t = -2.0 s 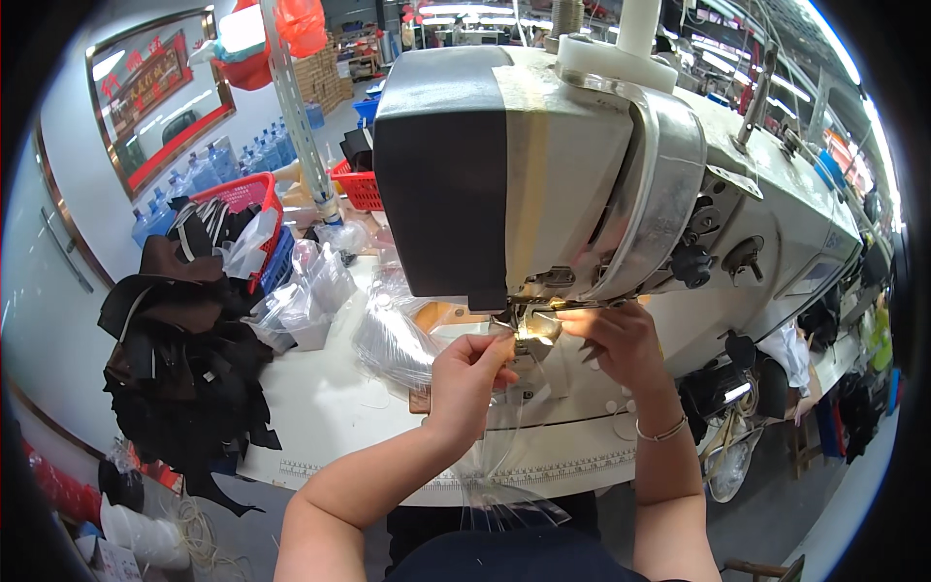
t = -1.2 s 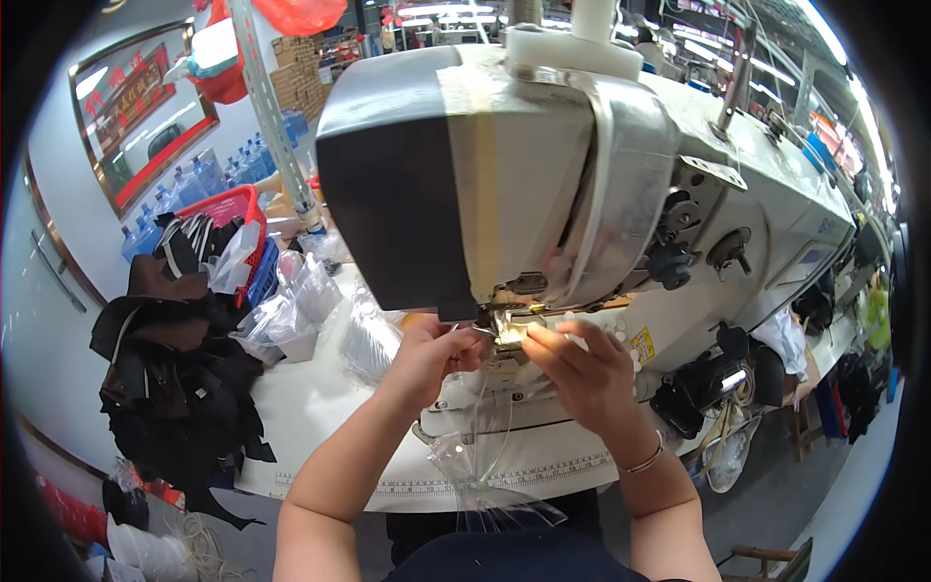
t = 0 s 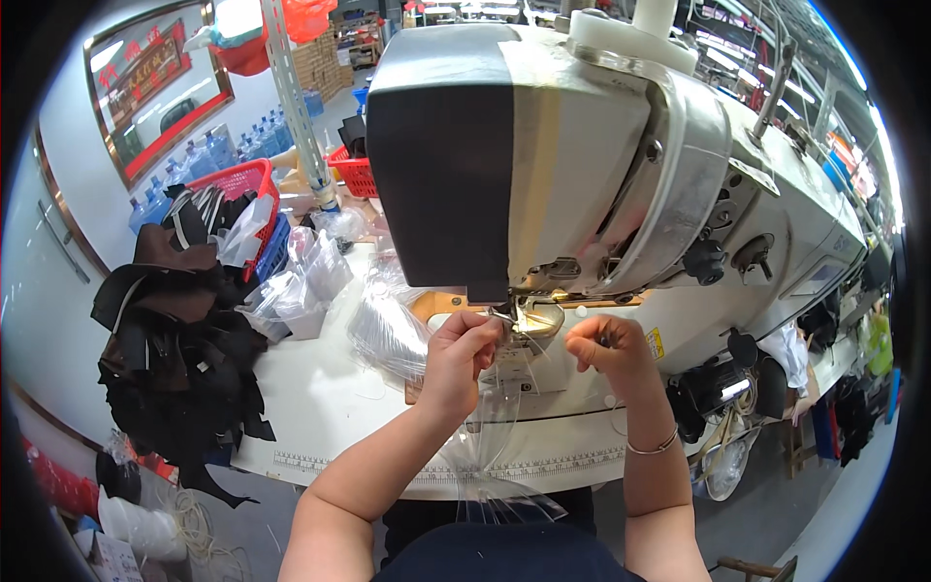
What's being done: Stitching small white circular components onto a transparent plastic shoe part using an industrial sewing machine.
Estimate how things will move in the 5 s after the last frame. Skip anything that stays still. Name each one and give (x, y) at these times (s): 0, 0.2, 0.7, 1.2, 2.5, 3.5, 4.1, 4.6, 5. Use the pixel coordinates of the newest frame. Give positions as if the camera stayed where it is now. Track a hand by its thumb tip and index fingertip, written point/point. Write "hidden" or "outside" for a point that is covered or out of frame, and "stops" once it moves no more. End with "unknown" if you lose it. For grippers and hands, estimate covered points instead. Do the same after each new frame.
small metal thread snips: (604, 338) (607, 314) (615, 317) (622, 319) hidden (451, 470) (503, 419) (607, 429) (622, 411)
transparent plastic shoe part: (524, 342) (522, 342) (526, 340) (531, 339) (430, 418) (445, 471) (394, 428) (395, 292) hidden
left hand: (490, 326)/(485, 328) (492, 325)/(488, 328) (493, 324)/(493, 334) (504, 323)/(501, 322) (420, 442)/(405, 416) (440, 469)/(438, 486) (405, 418)/(395, 407) (393, 288)/(375, 257) (409, 330)/(405, 303)
right hand: (570, 344)/(571, 343) (577, 326)/(576, 314) (591, 297)/(589, 296) (609, 328)/(610, 305) (460, 426)/(461, 407) (470, 476)/(461, 458) (497, 426)/(501, 411) (600, 438)/(606, 423) (613, 409)/(620, 406)

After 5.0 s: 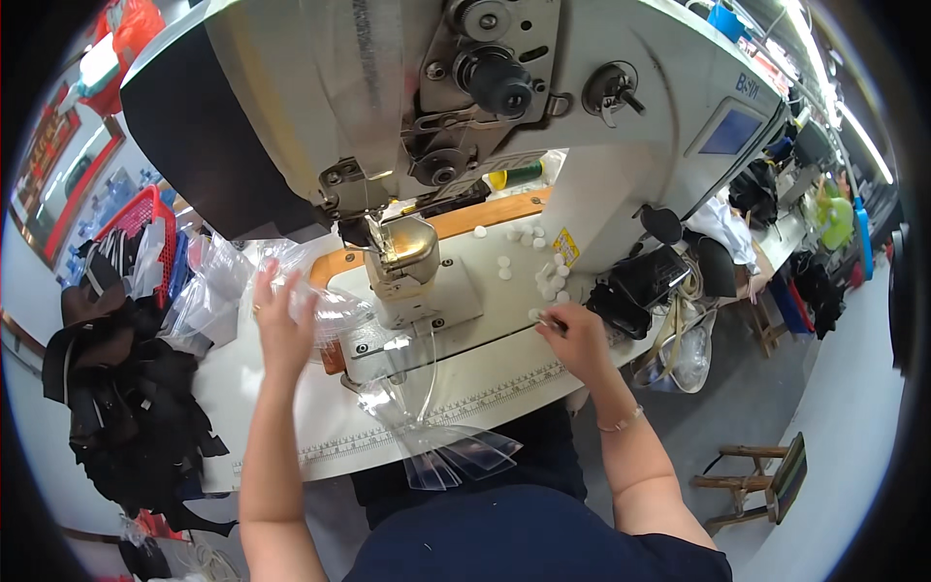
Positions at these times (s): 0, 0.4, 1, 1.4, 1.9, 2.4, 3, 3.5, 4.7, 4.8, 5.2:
small metal thread snips: (554, 324) (547, 313) (517, 367) (532, 287) (512, 245) (501, 359) (476, 344) (462, 342) (462, 344) (438, 339) (433, 337)
transparent plastic shoe part: hidden hidden hidden hidden hidden hidden (425, 400) (419, 386) (420, 385) (415, 393) (310, 542)
left hand: (309, 300)/(297, 275) (470, 393)/(467, 371) (467, 388)/(468, 371) (499, 391)/(499, 357) (478, 392)/(478, 366) (472, 381)/(468, 384) (400, 395)/(376, 374) (404, 350)/(397, 330) (406, 388)/(413, 383) (417, 420)/(426, 416) (252, 560)/(253, 577)
right hand: (544, 324)/(550, 320) (522, 315)/(523, 315) (484, 381)/(483, 376) (527, 298)/(529, 290) (500, 260)/(505, 258) (478, 389)/(474, 376) (454, 357)/(457, 352) (438, 355)/(439, 355) (434, 350)/(438, 352) (418, 357)/(424, 357) (420, 357)/(428, 355)

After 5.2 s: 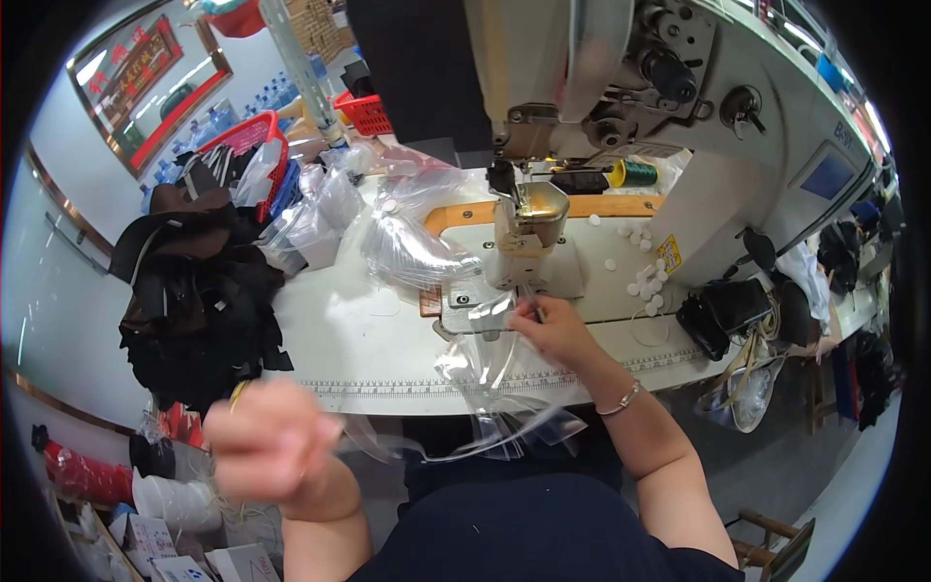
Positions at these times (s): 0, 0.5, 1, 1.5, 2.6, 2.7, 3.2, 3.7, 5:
small metal thread snips: (532, 307) (503, 361) (506, 349) (504, 333) (511, 348) (509, 347) (510, 350) (530, 335) hidden
transparent plastic shoe part: (400, 441) (472, 354) (472, 360) (479, 361) (477, 368) (476, 368) (477, 372) (481, 361) (523, 245)
left hand: (325, 449)/(313, 470) (414, 290)/(380, 255) (456, 364)/(463, 349) (464, 366)/(464, 358) (467, 369)/(463, 365) (468, 368)/(462, 365) (466, 374)/(466, 365) (468, 359)/(466, 355) (506, 216)/(508, 214)
right hand: (516, 322)/(523, 323) (478, 375)/(479, 369) (488, 366)/(490, 358) (481, 365)/(488, 361) (489, 372)/(484, 365) (487, 372)/(486, 367) (482, 370)/(488, 368) (500, 346)/(502, 351) (590, 222)/(587, 217)

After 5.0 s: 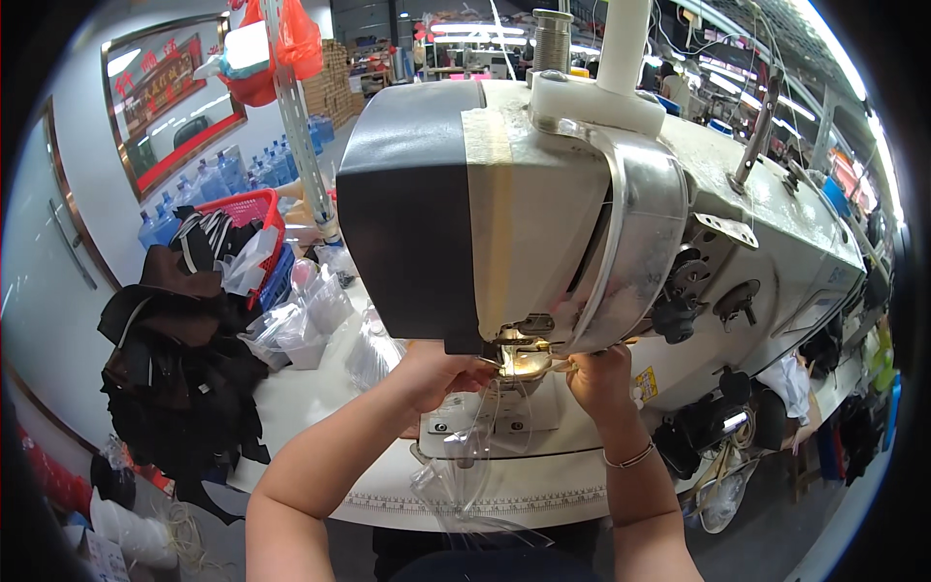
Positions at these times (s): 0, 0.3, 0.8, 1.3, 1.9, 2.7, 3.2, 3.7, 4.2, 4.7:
small metal thread snips: hidden hidden hidden (583, 385) (574, 399) (561, 420) (559, 399) (558, 380) (566, 389) (576, 398)
left hand: (489, 359)/(491, 354) (488, 359)/(490, 350) (485, 360)/(487, 362) (488, 360)/(485, 364) (490, 363)/(484, 368) (515, 359)/(508, 346) (496, 360)/(507, 335) (488, 366)/(492, 358) (485, 357)/(492, 364) (490, 363)/(488, 368)
right hand: (571, 361)/(569, 358) (574, 361)/(564, 353) (552, 327)/(551, 301) (554, 384)/(560, 371) (575, 346)/(575, 342) (555, 392)/(549, 378) (554, 394)/(540, 378) (565, 362)/(545, 351) (546, 383)/(554, 381) (546, 398)/(543, 411)

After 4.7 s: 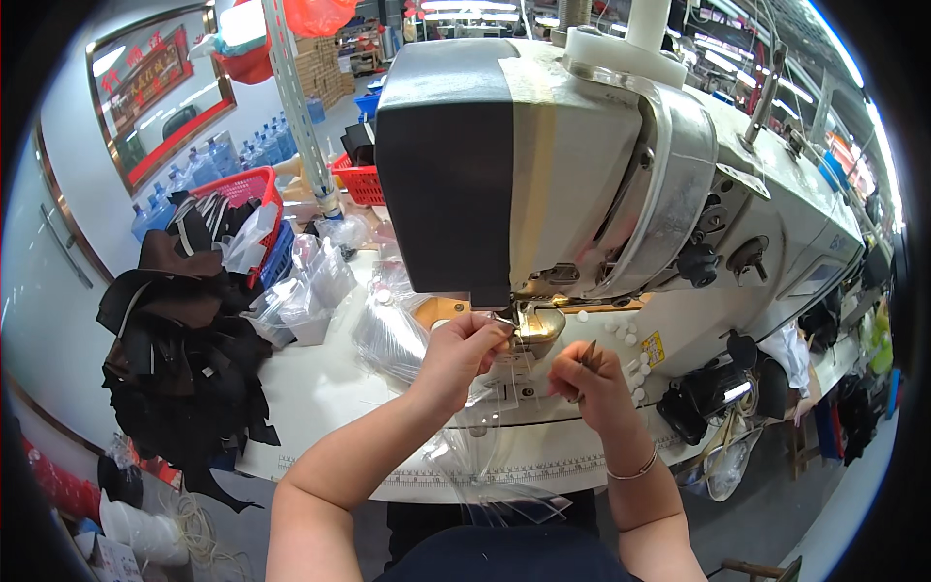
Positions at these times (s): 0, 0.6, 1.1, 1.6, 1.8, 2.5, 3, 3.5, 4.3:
small metal thread snips: (589, 359) (598, 335) (610, 359) (623, 321) (615, 324) (575, 382) (610, 333) (618, 314) hidden
left hand: (503, 326)/(500, 332) (492, 326)/(482, 297) (501, 323)/(499, 327) (508, 324)/(495, 331) (510, 326)/(496, 337) (493, 326)/(492, 325) (490, 324)/(489, 324) (493, 332)/(491, 336) (518, 347)/(515, 350)
right hand: (560, 360)/(557, 373) (582, 306)/(587, 324) (580, 368)/(584, 376) (605, 313)/(614, 318) (606, 290)/(610, 299) (545, 383)/(545, 386) (580, 346)/(581, 345) (604, 284)/(604, 285) (561, 241)/(559, 237)

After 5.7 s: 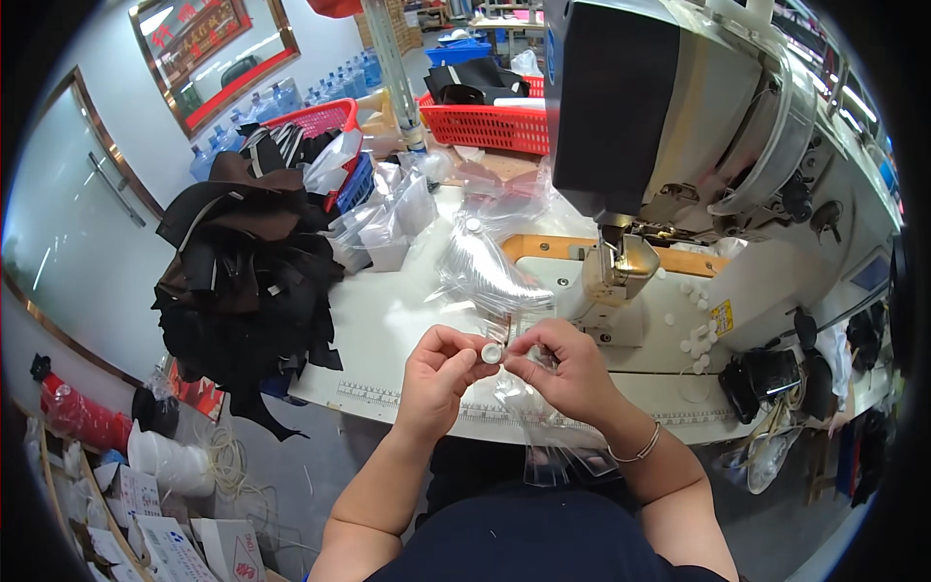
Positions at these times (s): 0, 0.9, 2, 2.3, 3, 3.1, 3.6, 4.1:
small metal thread snips: hidden hidden (537, 379) (541, 377) (543, 383) (537, 386) (643, 370) (665, 419)
transparent plastic shoe part: (502, 354) (528, 388) (523, 397) (522, 397) (522, 392) (521, 388) (458, 225) (482, 265)
small white disc: (492, 352) (512, 373) (518, 390) (518, 393) (517, 389) (517, 387) (487, 292) (464, 224)
left hand: (473, 352)/(469, 348) (503, 377)/(505, 388) (510, 389)/(515, 405) (511, 393)/(513, 410) (512, 394)/(510, 406) (511, 392)/(511, 403) (463, 229)/(459, 218) (450, 219)/(440, 197)
right hand: (514, 368)/(521, 353) (652, 317)/(661, 293) (549, 404)/(553, 380) (553, 393)/(556, 374) (552, 397)/(557, 375) (547, 398)/(549, 381) (639, 371)/(642, 362) (658, 411)/(663, 406)

